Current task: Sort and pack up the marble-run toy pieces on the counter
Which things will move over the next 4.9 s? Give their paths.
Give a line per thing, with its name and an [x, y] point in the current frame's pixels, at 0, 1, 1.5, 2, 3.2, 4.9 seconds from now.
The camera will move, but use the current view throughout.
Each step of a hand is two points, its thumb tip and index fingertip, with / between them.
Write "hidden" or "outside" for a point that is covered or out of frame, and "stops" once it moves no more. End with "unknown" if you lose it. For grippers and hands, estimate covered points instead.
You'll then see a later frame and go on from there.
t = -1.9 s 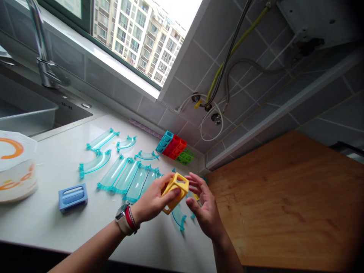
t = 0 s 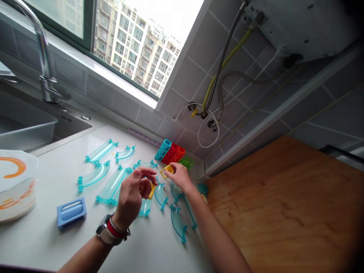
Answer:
yellow cube: [151, 190] [169, 234] [166, 237] [152, 147] [144, 156] [144, 156]
orange cube: [174, 148] [174, 148] [174, 148] [174, 148] [180, 151] [183, 144]
left hand: [141, 170]/[155, 175] [175, 254]/[183, 245] [161, 244]/[173, 232] [154, 149]/[153, 143] [177, 152]/[178, 148] [182, 150]/[179, 142]

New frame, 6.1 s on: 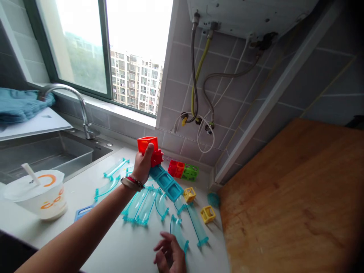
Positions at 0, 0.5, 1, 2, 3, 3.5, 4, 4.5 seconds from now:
teal cube: [175, 191] [155, 267] [168, 257] [181, 248] [180, 251] [179, 249] [168, 248] [170, 252]
teal cube: [166, 181] [140, 258] [154, 248] [167, 240] [163, 245] [160, 242] [149, 241] [134, 229]
teal cube: [156, 173] [125, 257] [139, 246] [152, 233] [147, 242] [133, 240] outside outside
orange cube: [148, 146] [114, 222] [112, 231] [121, 227] [128, 239] [115, 240] [135, 267] [103, 259]
red cube: [156, 157] [124, 238] [104, 247] [118, 252] [113, 266] outside outside outside
left hand: [152, 144]/[157, 150] [116, 223]/[128, 221] [125, 244]/[117, 222] [125, 234]/[133, 232] [138, 261]/[140, 230] [129, 240]/[127, 228] outside/[146, 257] [104, 264]/[118, 248]
right hand: [159, 251]/[161, 234] outside/[156, 256] [159, 258]/[166, 246] [178, 248]/[181, 233] [181, 242]/[176, 231] [172, 245]/[175, 233] [158, 259]/[164, 237] [166, 251]/[170, 235]

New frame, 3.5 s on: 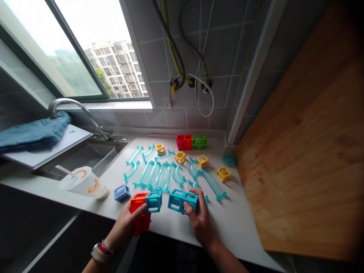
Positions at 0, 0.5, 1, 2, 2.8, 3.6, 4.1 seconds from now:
teal cube: [191, 202] [181, 204] [186, 206] [230, 208] [223, 211] [217, 211] [217, 211]
teal cube: [176, 200] [168, 201] [152, 194] [152, 194] [152, 194] [137, 163] hidden
teal cube: [154, 202] [172, 227] [141, 226] [151, 206] [151, 202] [221, 164] [210, 149]
orange cube: [139, 203] [156, 218] [132, 215] [153, 204] [153, 202] [141, 178] [130, 168]
red cube: [142, 223] [152, 242] [129, 243] [145, 224] [146, 221] [127, 197] [122, 189]
left hand: [148, 202]/[149, 195] [160, 229]/[166, 211] [128, 217]/[142, 207] [154, 211]/[156, 202] [155, 207]/[155, 200] [135, 188]/[142, 175] [123, 174]/[134, 166]
right hand: [186, 201]/[189, 192] [175, 211]/[179, 196] [182, 205]/[185, 195] [228, 204]/[225, 197] [221, 217]/[228, 195] [216, 169]/[229, 155] [207, 150]/[212, 148]

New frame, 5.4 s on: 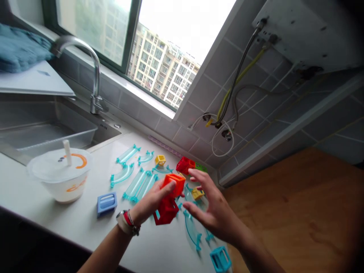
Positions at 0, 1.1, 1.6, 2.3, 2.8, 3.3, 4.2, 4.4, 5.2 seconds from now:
teal cube: hidden [186, 204] [166, 165] [205, 182] [211, 176] hidden hidden hidden [223, 185]
orange cube: [173, 185] [167, 150] [168, 155] stops
red cube: [166, 211] hidden [155, 202] [166, 199] [171, 201] [167, 196] [166, 192] [169, 195] [173, 196]
left hand: [178, 182]/[183, 184] [200, 219]/[197, 211] [170, 164]/[172, 160] [183, 172]/[184, 172] [185, 174]/[185, 176] [181, 169]/[181, 174] [178, 168]/[178, 171] [179, 169]/[179, 174] [183, 173]/[183, 179]
right hand: [187, 206]/[188, 174] [167, 148]/[169, 148] [173, 145]/[174, 152] [208, 186]/[211, 180] [212, 176]/[214, 173] [211, 185]/[211, 182] [208, 188]/[208, 183] [206, 188]/[207, 183] [212, 178]/[213, 174]

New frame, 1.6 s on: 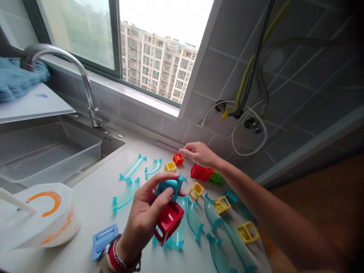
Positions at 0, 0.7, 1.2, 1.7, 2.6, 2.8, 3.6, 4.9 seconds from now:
teal cube: [169, 187] [231, 198] [236, 178] hidden hidden hidden [255, 192] [99, 238]
red cube: [168, 221] [186, 232] [192, 232] [186, 222] [182, 217] [185, 224] [186, 229] [196, 234]
left hand: [174, 188]/[178, 178] [196, 199]/[198, 194] [201, 201]/[201, 198] [193, 192]/[194, 193] [189, 190]/[189, 190] [189, 192]/[191, 196] [197, 201]/[198, 206] [205, 209]/[206, 205]
right hand: [180, 149]/[184, 157] [237, 206]/[240, 194] [238, 179]/[238, 174] [237, 189]/[236, 184] [233, 194]/[232, 187] [231, 195]/[231, 188] [238, 182]/[238, 177] [171, 204]/[170, 189]

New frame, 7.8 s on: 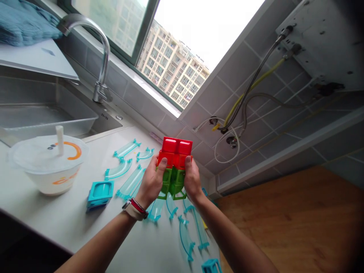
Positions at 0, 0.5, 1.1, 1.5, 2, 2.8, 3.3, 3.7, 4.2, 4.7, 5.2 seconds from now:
red, orange and green cube cluster: [168, 162] [171, 165] [174, 171] [172, 175] [174, 178] [172, 172] [170, 168] [191, 197] [189, 212] [178, 194] [178, 196]
orange cube: [182, 162] [188, 167] [191, 177] [196, 179] [195, 181] [202, 175] [198, 182] hidden hidden hidden hidden
green cube pair: [179, 184] [187, 191] [202, 194] [211, 189] [214, 189] [217, 189] [209, 179] [186, 167] [159, 143] [148, 140] [150, 142]
left hand: [168, 157]/[170, 153] [173, 161]/[178, 159] [178, 167]/[180, 164] [176, 174]/[174, 155] [180, 174]/[177, 162] [176, 166]/[172, 161] [172, 160]/[169, 156] [196, 190]/[196, 182] [186, 196]/[197, 188] [172, 174]/[193, 178] [172, 177]/[190, 174]
right hand: [189, 156]/[179, 157] [198, 160]/[180, 167] [191, 175]/[187, 162] [194, 182]/[191, 160] [192, 187]/[195, 179] [200, 175]/[200, 172] [198, 168]/[200, 168] [182, 160]/[179, 159] [159, 139]/[161, 129] [148, 141]/[150, 137] [152, 144]/[153, 140]

